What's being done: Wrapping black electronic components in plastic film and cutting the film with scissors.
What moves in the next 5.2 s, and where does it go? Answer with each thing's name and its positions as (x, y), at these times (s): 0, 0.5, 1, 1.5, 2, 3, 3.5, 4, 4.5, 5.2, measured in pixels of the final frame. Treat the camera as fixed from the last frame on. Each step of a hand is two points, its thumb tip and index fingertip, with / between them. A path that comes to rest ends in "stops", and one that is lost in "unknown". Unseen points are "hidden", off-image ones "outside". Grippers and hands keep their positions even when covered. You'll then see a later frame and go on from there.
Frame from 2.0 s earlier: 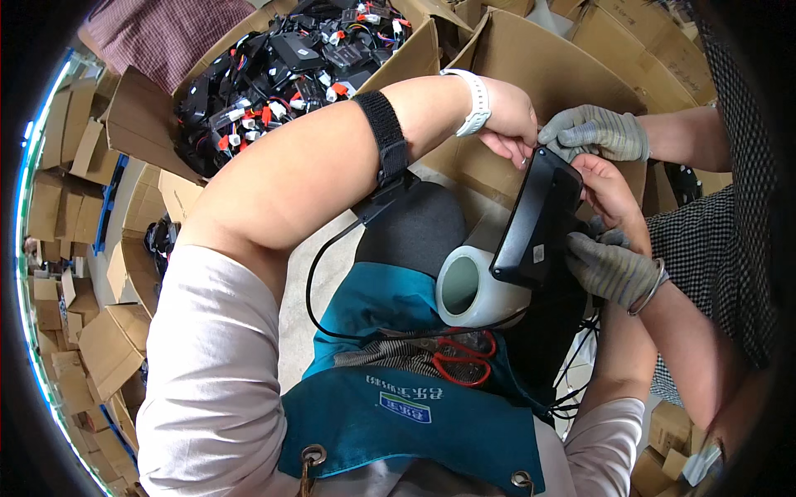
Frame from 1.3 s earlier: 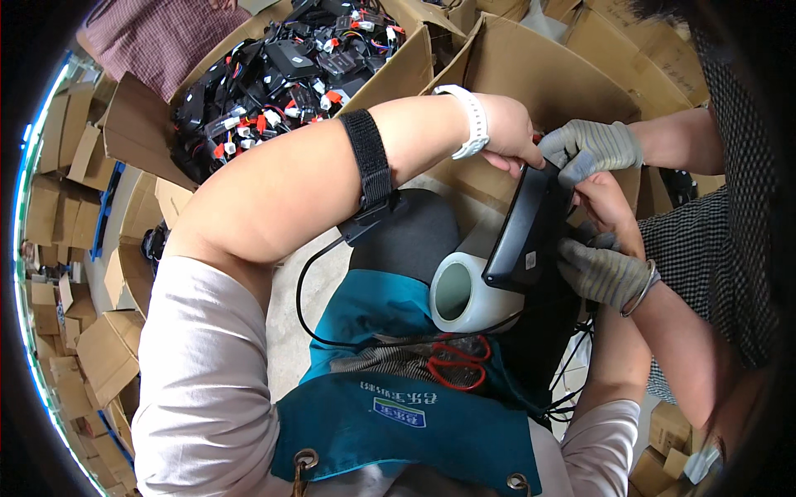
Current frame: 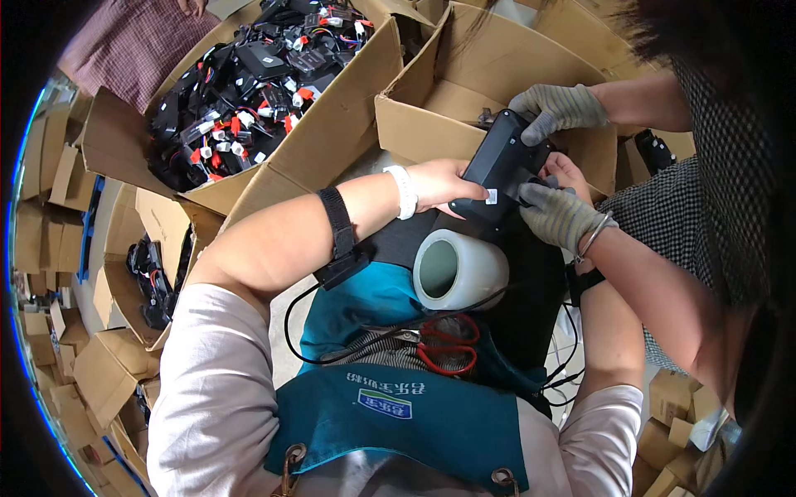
black rectangular electronic display unit: (500, 169) (499, 162) (500, 161) (500, 205) (505, 225) (529, 249) (529, 249) (535, 216) (521, 139) (521, 139)
red-handled scissors: (425, 339) (425, 339) (428, 344) (426, 339) (428, 347) (456, 367) (445, 361) (466, 369) (533, 315) (557, 258)
left hand: (490, 198)/(494, 191) (483, 188)/(491, 179) (485, 188)/(489, 178) (476, 212)/(493, 179) (457, 188)/(472, 178) (452, 187)/(461, 179) (449, 241)/(482, 209) (474, 228)/(483, 215) (467, 199)/(470, 197) (481, 196)/(491, 201)
right hand: (548, 153)/(540, 159) (540, 249)/(552, 219) (463, 363)/(464, 350) (450, 349)/(449, 337) (456, 364)/(457, 353) (484, 401)/(485, 352) (466, 394)/(468, 347) (478, 399)/(490, 360) (537, 349)/(549, 311) (548, 288)/(571, 265)

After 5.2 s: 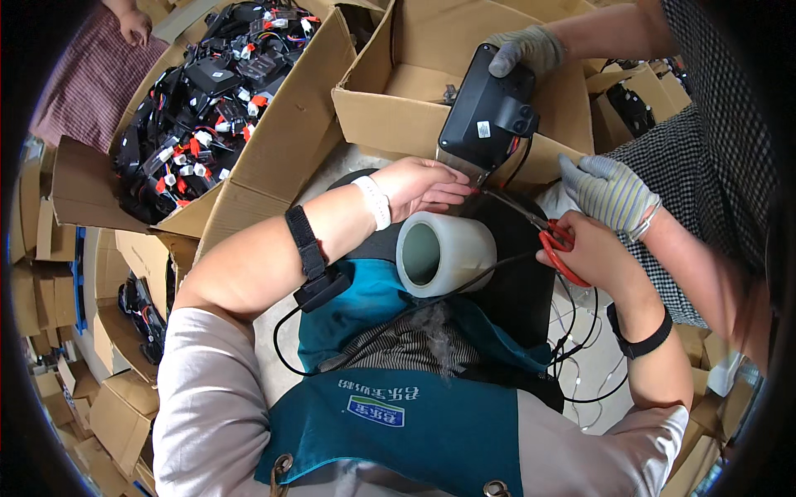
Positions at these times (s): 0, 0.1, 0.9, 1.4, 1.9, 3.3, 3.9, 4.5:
red-handled scissors: (545, 227) (540, 221) (515, 197) (509, 189) (523, 202) (461, 307) (435, 323) (435, 323)
left hand: (455, 174)/(466, 179) (454, 178)/(465, 182) (448, 181)/(464, 187) (449, 175)/(465, 185) (451, 177)/(465, 188) (367, 169)/(388, 156) (390, 255)/(396, 241) (405, 263)/(404, 252)
right hand: (540, 260)/(561, 232) (536, 252)/(557, 226) (509, 219)/(529, 199) (511, 208)/(524, 194) (522, 219)/(530, 201) (482, 328)/(480, 294) (450, 358)/(451, 339) (458, 267)/(456, 213)

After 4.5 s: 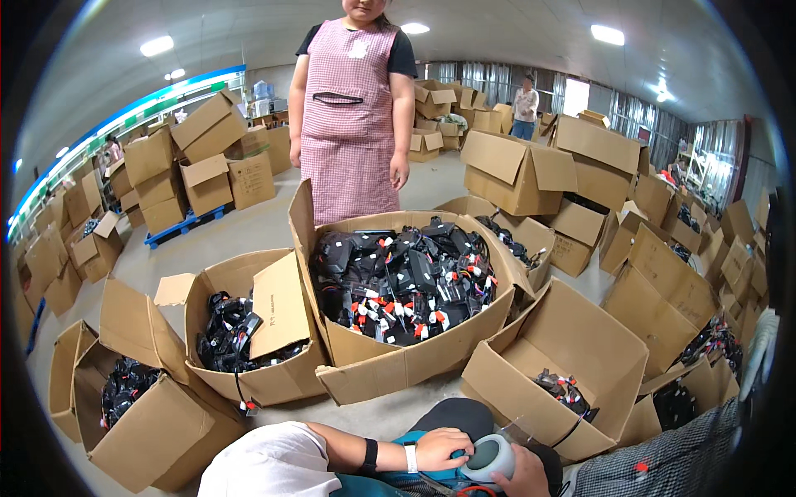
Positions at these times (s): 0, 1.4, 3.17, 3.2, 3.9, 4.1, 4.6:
roll of clear plastic film: (491, 460) (508, 465) (490, 460) stops

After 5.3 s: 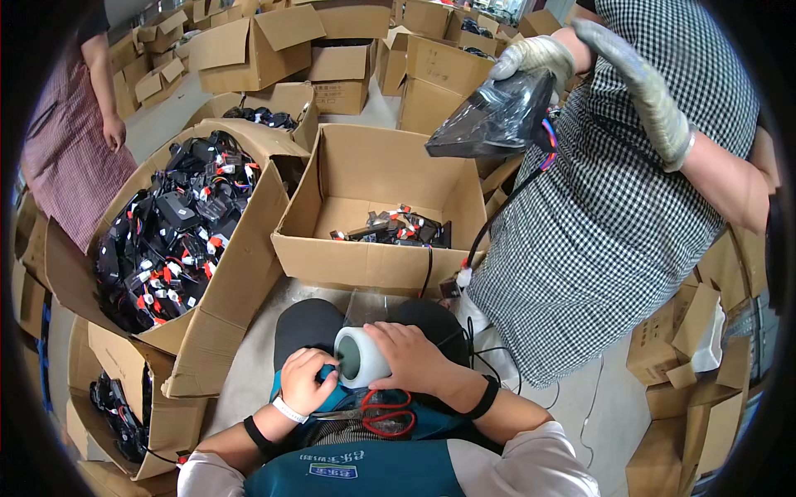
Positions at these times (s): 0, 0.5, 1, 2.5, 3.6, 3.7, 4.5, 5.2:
roll of clear plastic film: (364, 355) (364, 357) (360, 352) (476, 259) (439, 253) (431, 259) (326, 337) (336, 343)
red-handled scissors: (366, 414) (366, 414) (366, 414) (354, 400) (324, 412) (324, 412) (326, 401) (325, 400)
left hand: (335, 373)/(334, 365) (334, 376)/(334, 368) (333, 373)/(331, 364) (342, 406)/(354, 389) (319, 415)/(329, 401) (319, 415)/(329, 400) (311, 426)/(322, 417) (306, 428)/(320, 416)
right hand: (376, 386)/(372, 325) (375, 389)/(370, 329) (375, 383)/(369, 322) (540, 254)/(480, 224) (467, 247)/(431, 225) (459, 255)/(425, 230) (338, 351)/(341, 296) (714, 363)/(696, 339)

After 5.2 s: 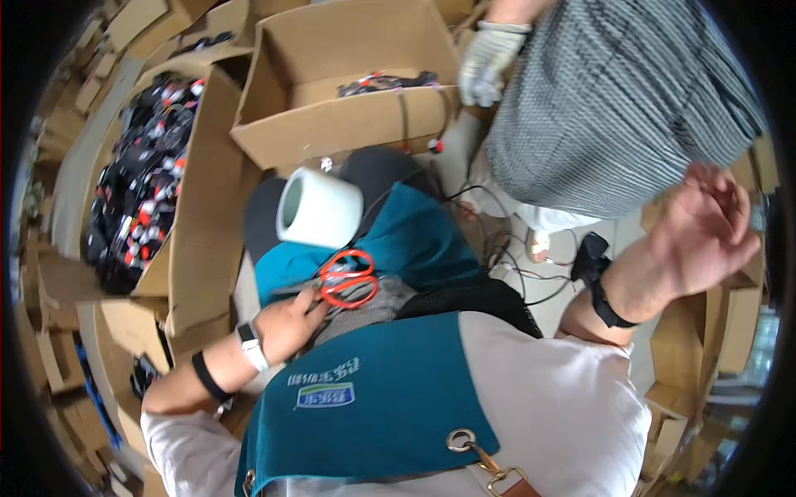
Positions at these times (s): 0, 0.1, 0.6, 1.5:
red-handled scissors: (330, 282) (333, 282) (338, 280) (344, 263)
left hand: (316, 320)/(328, 302) (315, 314)/(336, 297) (329, 310)/(335, 298) (343, 274)/(332, 262)
right hand: (754, 245)/(742, 203) (748, 243)/(735, 206) (729, 255)/(721, 213) (400, 300)/(389, 293)

